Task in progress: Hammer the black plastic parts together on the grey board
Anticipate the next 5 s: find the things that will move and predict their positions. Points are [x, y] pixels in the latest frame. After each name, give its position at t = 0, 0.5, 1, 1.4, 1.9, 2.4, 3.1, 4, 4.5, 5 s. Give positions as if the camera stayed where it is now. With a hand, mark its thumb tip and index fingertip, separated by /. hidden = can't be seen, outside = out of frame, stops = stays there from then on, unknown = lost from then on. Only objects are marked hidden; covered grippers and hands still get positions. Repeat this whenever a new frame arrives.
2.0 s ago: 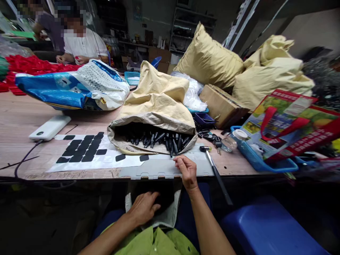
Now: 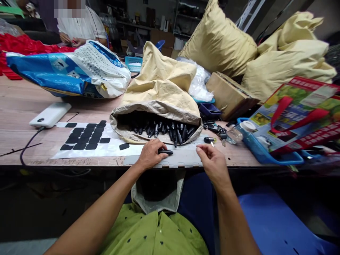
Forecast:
small hammer with yellow tip and black grip: [212, 145] [212, 145] [212, 145] [212, 145] [219, 159] [189, 165] [180, 165] [221, 161] stops
right hand: [197, 148]/[197, 150] [183, 154]/[180, 151] [171, 154]/[171, 153] [172, 154]/[171, 154] [216, 156]/[220, 157] [187, 165]/[188, 154] [179, 165]/[176, 153] [197, 148]/[195, 146] [171, 152]/[171, 156] [170, 153]/[171, 156]

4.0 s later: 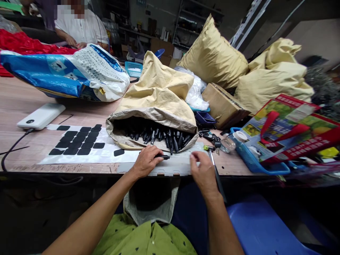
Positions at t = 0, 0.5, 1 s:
right hand: [192, 156]/[190, 154] [166, 159]/[166, 164] [165, 161]/[167, 164]

